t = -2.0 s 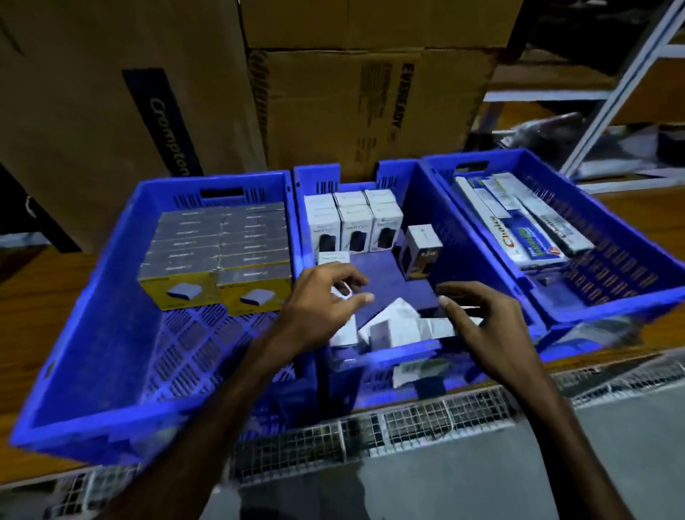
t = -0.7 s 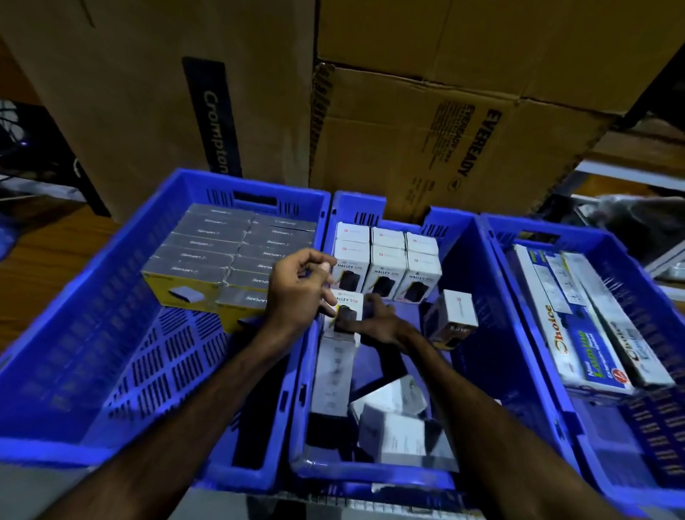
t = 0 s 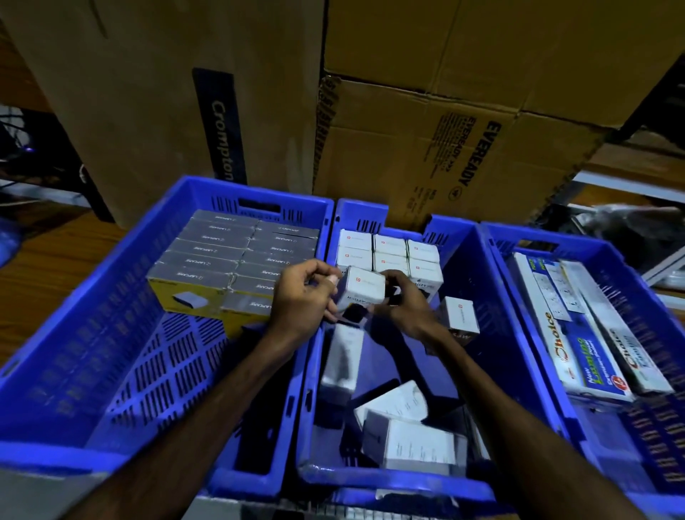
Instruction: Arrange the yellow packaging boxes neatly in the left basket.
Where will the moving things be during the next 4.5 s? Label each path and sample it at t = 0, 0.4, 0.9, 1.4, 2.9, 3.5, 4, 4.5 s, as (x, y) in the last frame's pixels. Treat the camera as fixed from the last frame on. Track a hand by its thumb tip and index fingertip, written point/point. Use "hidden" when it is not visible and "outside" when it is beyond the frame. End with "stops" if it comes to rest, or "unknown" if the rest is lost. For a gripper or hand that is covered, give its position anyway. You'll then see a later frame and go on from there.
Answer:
small white charger box: (341, 365) (341, 365) (341, 365) (341, 365) (392, 308) (398, 297) (393, 326) (396, 316)
left hand: (329, 277)/(337, 280) (334, 283)/(341, 286) (337, 286)/(343, 289) (339, 286)/(344, 291) (359, 269)/(371, 279) (368, 299)/(359, 272) (400, 321)/(402, 291) (382, 292)/(384, 262)
right hand: (377, 315)/(382, 287) (361, 299)/(374, 291) (372, 325)/(369, 335) (366, 365)/(370, 319) (392, 356)/(434, 291) (416, 341)/(476, 286) (414, 333)/(421, 291) (411, 334)/(422, 298)

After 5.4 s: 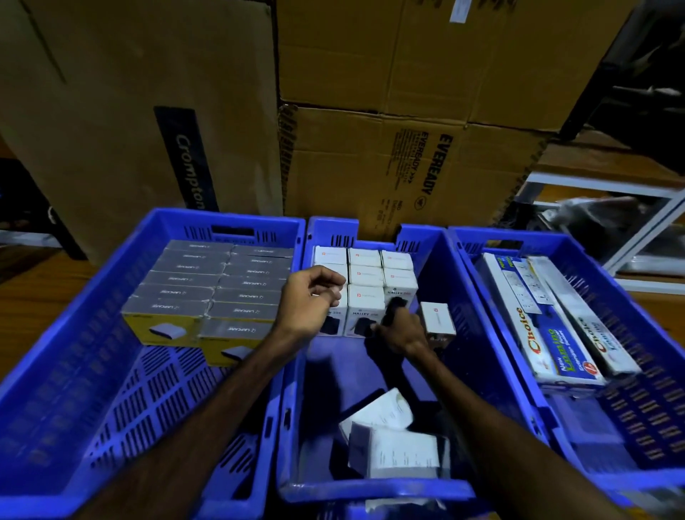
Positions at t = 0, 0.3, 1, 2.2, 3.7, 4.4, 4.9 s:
small white charger box: (436, 324) (436, 324) (439, 328) (448, 332) (401, 303) (395, 303) (401, 316)
left hand: (329, 293)/(341, 285) (339, 297)/(350, 294) (437, 357)/(439, 296) (440, 339)/(435, 288) (415, 333)/(427, 318) (412, 327)/(411, 322) (433, 328)/(422, 298)
right hand: (370, 327)/(386, 320) (383, 331)/(391, 329) (494, 360)/(491, 354) (452, 355)/(458, 302) (472, 340)/(479, 315) (481, 347)/(474, 321) (480, 347)/(475, 321)

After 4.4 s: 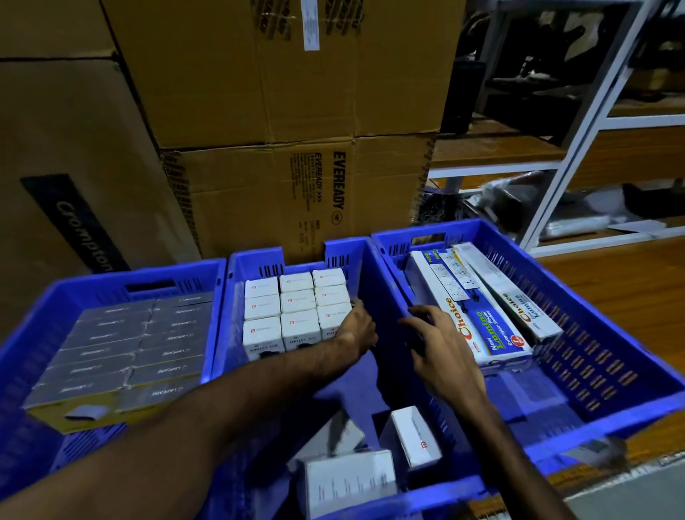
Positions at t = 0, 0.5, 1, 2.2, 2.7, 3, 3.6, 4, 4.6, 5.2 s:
small white charger box: (335, 321) (340, 333) (339, 337) (340, 327) stops
small white charger box: (412, 441) (412, 441) (412, 441) (406, 420) (381, 391) (334, 366) (262, 362) (268, 374) (260, 373) (260, 373)
small white charger box: (330, 441) (330, 441) (330, 441) (330, 441) (330, 441) (330, 441) (330, 441) (330, 441) (330, 441) (325, 418)
left hand: (357, 340)/(357, 334) (372, 338)/(360, 310) (371, 331)/(350, 309) (389, 438)/(395, 381) (334, 412)/(363, 332) (311, 370)/(319, 310) (253, 359)/(263, 316) (259, 362)/(259, 339) (347, 409)/(335, 374) (337, 419)/(331, 393)
right hand: (412, 348)/(401, 324) (412, 347)/(402, 324) (412, 348)/(400, 323) (431, 348)/(422, 331) (390, 403)/(369, 333) (349, 387)/(342, 347) (365, 353)/(361, 331) (388, 349)/(384, 337) stops

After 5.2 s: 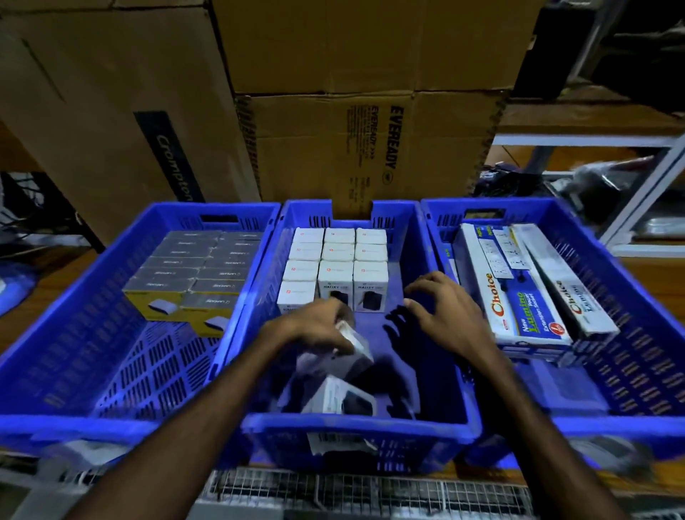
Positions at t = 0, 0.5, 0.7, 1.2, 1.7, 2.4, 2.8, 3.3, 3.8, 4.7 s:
small white charger box: (338, 352) (348, 313) (350, 307) (324, 297) (334, 292) (336, 290) (339, 311) (332, 304) stops
small white charger box: (340, 400) (340, 400) (340, 400) (340, 400) (340, 400) (340, 400) (340, 400) (340, 400) (340, 400) (305, 383)
left hand: (348, 354)/(349, 333) (329, 324)/(339, 284) (331, 297)/(334, 264) (330, 285)/(340, 267) (313, 257)/(349, 266) (331, 304)/(328, 257) (332, 326)/(339, 271) (275, 262)/(277, 256) (283, 264)/(284, 264) (289, 262)/(289, 263)
right hand: (405, 301)/(406, 291) (355, 330)/(367, 281) (353, 310)/(369, 275) (346, 272)/(355, 273) (350, 276)/(359, 240) (359, 304)/(388, 261) (343, 329)/(351, 291) (344, 307)/(348, 283) (345, 332)/(350, 310) (326, 387)/(318, 354)

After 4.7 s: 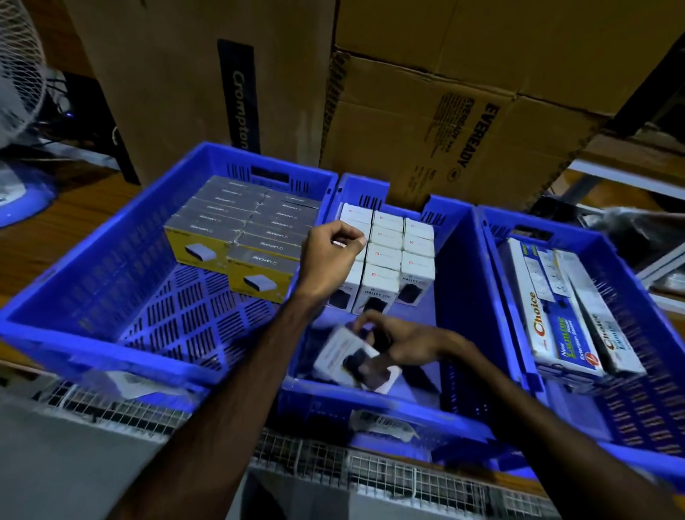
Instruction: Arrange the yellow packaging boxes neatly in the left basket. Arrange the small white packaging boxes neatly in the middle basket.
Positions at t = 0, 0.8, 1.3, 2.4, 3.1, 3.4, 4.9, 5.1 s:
small white charger box: (356, 361) (441, 300) (425, 291) (409, 290) (406, 296) stops
long Choice extension socket box: (551, 307) (551, 307) (551, 307) (551, 307) (539, 301) (537, 303) (521, 292) (506, 288)
left hand: (361, 239)/(360, 240) (422, 310)/(430, 272) (417, 294)/(407, 272) (420, 321)/(410, 317) (528, 298)/(518, 286) (590, 328)/(583, 322) (581, 293)/(590, 305) (579, 291)/(586, 304)
right hand: (370, 369)/(362, 335) (447, 318)/(460, 275) (484, 324)/(489, 304) (490, 325)/(485, 314) (567, 333)/(566, 331) (594, 356)/(602, 362) (572, 347)/(566, 332) (545, 357)/(548, 348)

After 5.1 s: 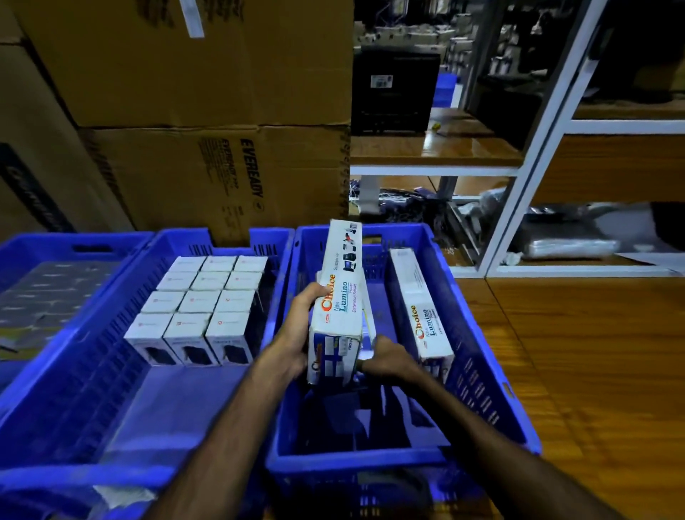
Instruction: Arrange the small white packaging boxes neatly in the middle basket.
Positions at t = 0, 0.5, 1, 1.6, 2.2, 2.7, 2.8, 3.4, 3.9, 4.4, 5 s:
long Choice extension socket box: (338, 300) (333, 292) (376, 275) (389, 263) (363, 262) (356, 248) (358, 248) (365, 288) (389, 286) stops
left hand: (329, 293)/(349, 303) (313, 291)/(339, 296) (366, 335)/(333, 263) (308, 257)/(305, 266) (239, 228)/(264, 246) (302, 282)/(296, 273) (322, 298)/(301, 280) (378, 304)/(333, 269) (430, 313)/(382, 274) (429, 303)/(386, 271) (359, 338)/(342, 345)
right hand: (351, 365)/(372, 352) (362, 308)/(356, 338) (399, 228)/(381, 234) (405, 275)/(384, 270) (356, 311)/(354, 304) (377, 246)/(346, 249) (375, 242)/(344, 246) (432, 272)/(445, 261) (454, 315)/(451, 291) (427, 297)/(438, 271) (377, 333)/(408, 289)

